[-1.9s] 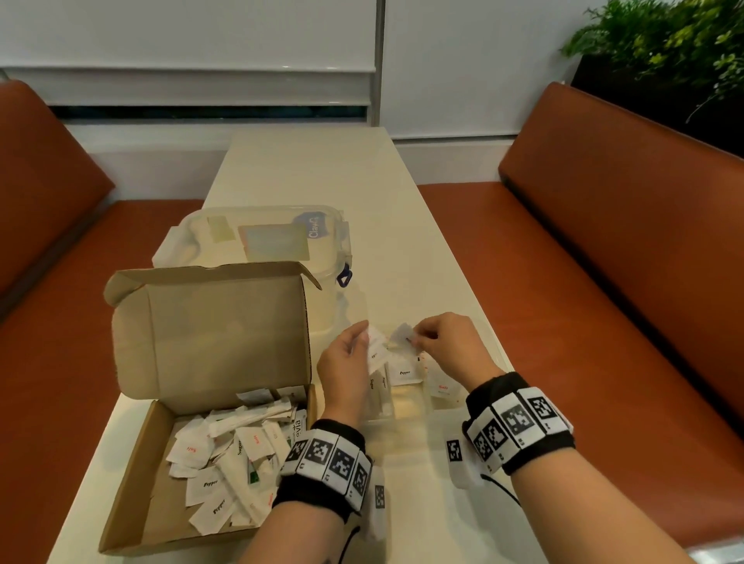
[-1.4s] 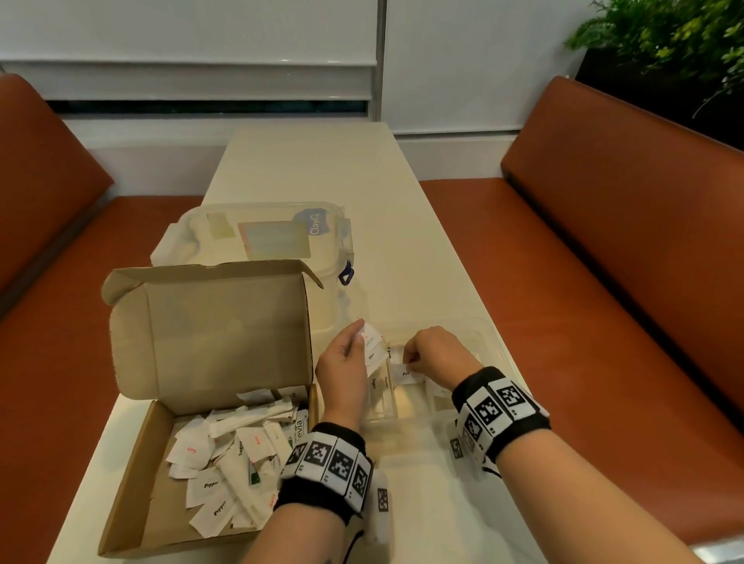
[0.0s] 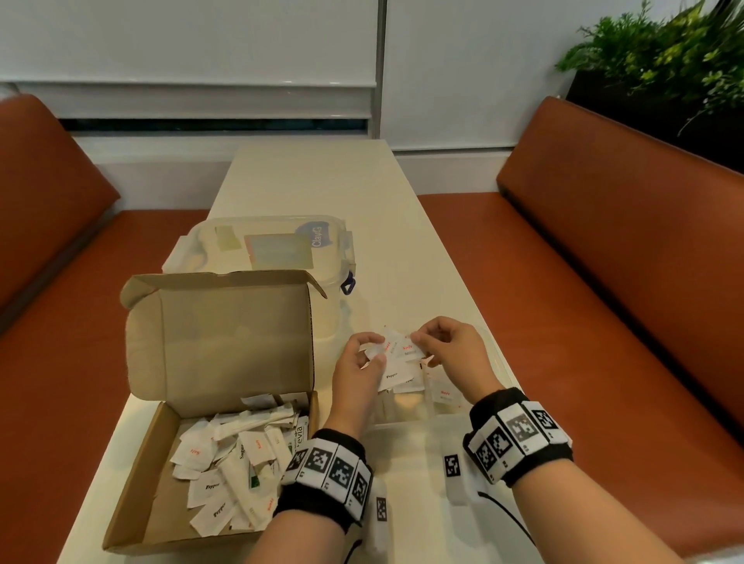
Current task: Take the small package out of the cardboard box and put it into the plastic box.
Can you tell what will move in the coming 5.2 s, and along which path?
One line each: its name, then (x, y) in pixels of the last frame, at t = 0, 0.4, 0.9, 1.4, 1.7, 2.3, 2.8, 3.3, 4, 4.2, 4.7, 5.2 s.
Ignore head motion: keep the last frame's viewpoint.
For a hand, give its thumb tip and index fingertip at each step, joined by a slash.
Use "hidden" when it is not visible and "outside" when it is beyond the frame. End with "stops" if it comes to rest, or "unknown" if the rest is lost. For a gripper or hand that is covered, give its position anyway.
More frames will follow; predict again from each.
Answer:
small stack of white sachets: (386, 358) (392, 358) (397, 358) (406, 368) (394, 358) (398, 360) (404, 364) (407, 374) (406, 362) (405, 361) (400, 363) (390, 362)
white salt sachet with red print: (408, 349) (412, 343) (415, 339) (422, 345) (439, 366) (441, 382) (440, 379) (444, 389) (444, 389) (444, 389) (444, 389) hidden
white salt sachet with red print: hidden hidden hidden hidden hidden hidden hidden (411, 349) (427, 341) (421, 343) (418, 347) (440, 383)
left hand: (382, 359)/(386, 341) (395, 342)/(396, 337) (398, 342)/(398, 331) (403, 352)/(406, 345) (387, 349)/(389, 338) (392, 355)/(396, 342) (398, 361)/(406, 344) (413, 362)/(400, 334) (408, 346)/(414, 335) (405, 343)/(405, 335) (403, 345)/(406, 342) (387, 352)/(393, 340)
right hand: (415, 334)/(418, 340) (423, 331)/(424, 336) (425, 342)/(426, 345) (425, 332)/(423, 340) (447, 365)/(445, 368) (456, 391)/(455, 395) (455, 388)/(454, 391) (425, 342)/(429, 342) (436, 336)/(439, 341) (424, 346)/(427, 351) (415, 354)/(417, 358) (443, 377)/(446, 387)

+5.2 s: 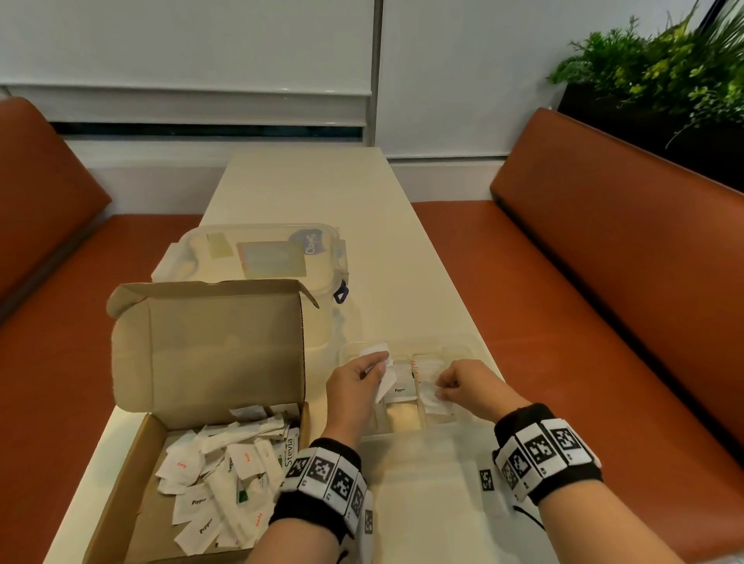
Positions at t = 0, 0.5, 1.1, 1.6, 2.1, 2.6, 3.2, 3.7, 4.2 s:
small stack of white sachets: (382, 372) (383, 372) (388, 374) (399, 388) (390, 381) (393, 376) (397, 384) (388, 380) (391, 380)
white salt sachet with red print: hidden hidden hidden (399, 366) (412, 347) (406, 353) (413, 362) (434, 395) (433, 397)
left hand: (379, 363)/(385, 350) (380, 363)/(386, 351) (384, 367)/(392, 352) (399, 371)/(391, 344) (385, 367)/(393, 349) (394, 352)/(396, 344) (409, 362)/(411, 361) (382, 365)/(390, 353) (384, 368)/(394, 356)
right hand: (436, 388)/(439, 398) (436, 393)/(435, 392) (439, 401)/(441, 396) (410, 364)/(413, 363) (425, 348)/(424, 351) (414, 361)/(413, 359) (409, 366)/(417, 374) (434, 395)/(437, 397) (439, 404)/(448, 400)

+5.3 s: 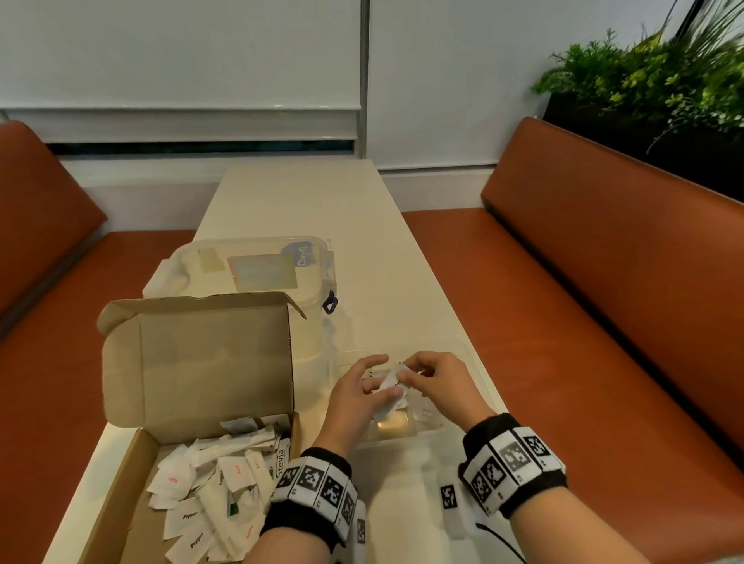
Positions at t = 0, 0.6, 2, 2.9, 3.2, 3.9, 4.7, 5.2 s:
small stack of white sachets: (385, 401) (377, 392) (365, 376) hidden hidden hidden hidden hidden
white pepper sachet: (394, 379) (388, 374) (384, 394) (389, 399) (389, 399) (389, 399) hidden hidden
white pepper sachet: hidden hidden hidden (387, 367) (386, 373) (385, 368) (383, 397) (383, 396)
left hand: (402, 388)/(388, 355) (381, 371)/(388, 367) (354, 370)/(362, 347) (373, 372)/(366, 352) (370, 374)/(366, 363) (365, 363)/(361, 354) (332, 398)/(330, 348) (335, 394)/(332, 345)
right hand: (399, 371)/(398, 369) (399, 368)/(401, 368) (395, 386)/(387, 393) (402, 369)/(404, 368) (392, 346)/(394, 343) (389, 366)/(389, 366) (391, 389)/(387, 390) (382, 387)/(389, 388)

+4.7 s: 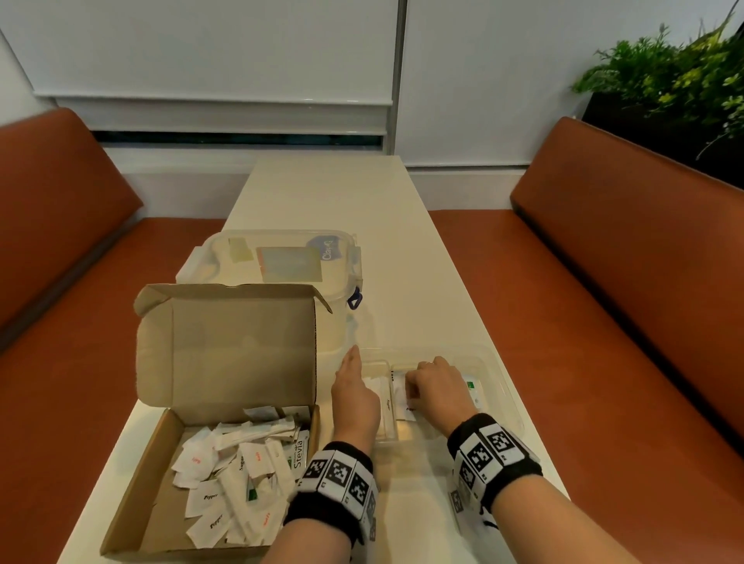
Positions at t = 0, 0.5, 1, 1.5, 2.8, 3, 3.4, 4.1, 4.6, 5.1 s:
bunch of assorted white sachets: (241, 467) (241, 467) (241, 467) (241, 467) (267, 466) (268, 465) (275, 451) (274, 412) (285, 374) (280, 368)
long white stick packet: hidden hidden hidden hidden hidden hidden hidden (247, 397) (220, 395) (239, 414)
left hand: (352, 394)/(352, 343) (356, 390)/(355, 341) (346, 412)/(355, 385) (254, 451)/(220, 425) (260, 483)/(230, 470) (257, 477)/(238, 478) (271, 471)/(269, 466) (272, 432)/(271, 425) (229, 419)/(237, 410) (230, 410)/(237, 402)
right hand: (412, 389)/(408, 390) (403, 387)/(410, 388) (376, 418)/(376, 419) (246, 486)/(239, 474) (251, 483)/(273, 462) (250, 479)/(268, 458) (262, 455)/(269, 446) (264, 414)/(271, 392) (285, 365)/(286, 359) (279, 359)/(283, 355)

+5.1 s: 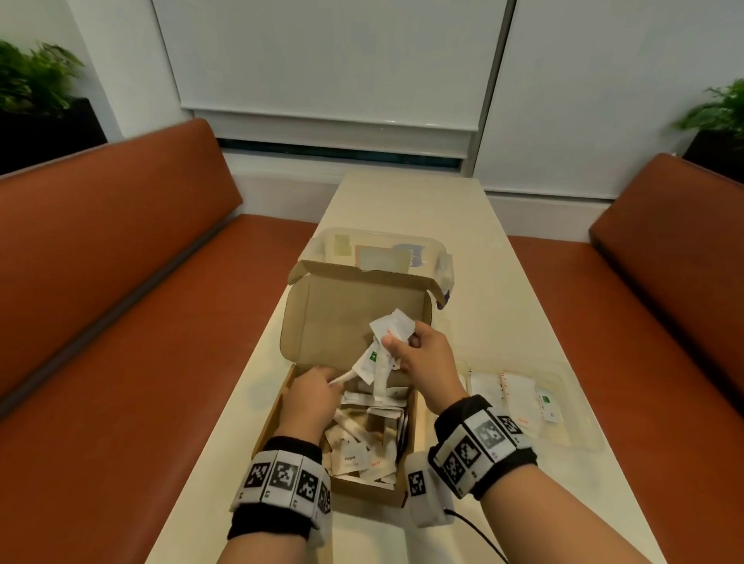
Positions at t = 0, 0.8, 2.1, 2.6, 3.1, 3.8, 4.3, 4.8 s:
bunch of assorted white sachets: (385, 344) (472, 348) (494, 350) (506, 347) (486, 364) (489, 370) (485, 375) (494, 378)
white salt sachet with red print: hidden hidden (525, 362) (532, 368) (528, 404) (522, 401) (522, 407) (528, 419)
left hand: (336, 373)/(338, 370) (474, 353)/(476, 343) (505, 359)/(502, 350) (508, 360)/(513, 348) (497, 376)/(493, 368) (497, 382)/(497, 380) (491, 389)/(479, 386) (495, 386)/(497, 381)
right hand: (385, 336)/(387, 334) (487, 345)/(495, 340) (536, 365)/(539, 363) (528, 367)/(528, 374) (532, 399)/(536, 404) (527, 415)/(539, 415) (526, 418)/(530, 416) (524, 400)/(538, 405)

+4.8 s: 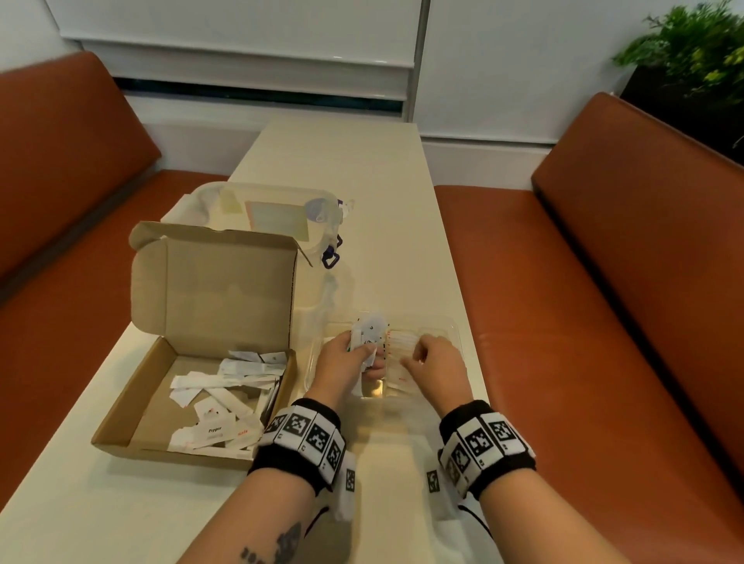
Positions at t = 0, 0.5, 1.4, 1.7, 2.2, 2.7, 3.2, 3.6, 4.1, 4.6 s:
bunch of assorted white sachets: (370, 337) (369, 333) (377, 318) (354, 313) (352, 313) (349, 315) (339, 299) (333, 301) (346, 297) (337, 304)
white pepper sachet: hidden (396, 323) (400, 325) (387, 317) (379, 323) (375, 325) (356, 298) (349, 300) hidden hidden
white pepper sachet: hidden hidden hidden hidden hidden hidden (353, 367) (388, 337) (369, 323) (379, 322)
left hand: (371, 345)/(376, 339) (377, 333)/(383, 327) (385, 324)/(379, 320) (363, 317)/(357, 313) (361, 317)/(355, 311) (357, 318)/(356, 317) (344, 301)/(342, 302) (336, 304)/(334, 296) (355, 307)/(352, 288) (340, 304)/(337, 294)
right hand: (404, 356)/(415, 360) (407, 322)/(402, 330) (402, 335)/(410, 337) (395, 322)/(401, 321) (378, 321)/(387, 316) (382, 324)/(380, 322) (355, 361)/(357, 356) (391, 329)/(391, 328) (373, 316)/(377, 317) (387, 322)/(390, 320)

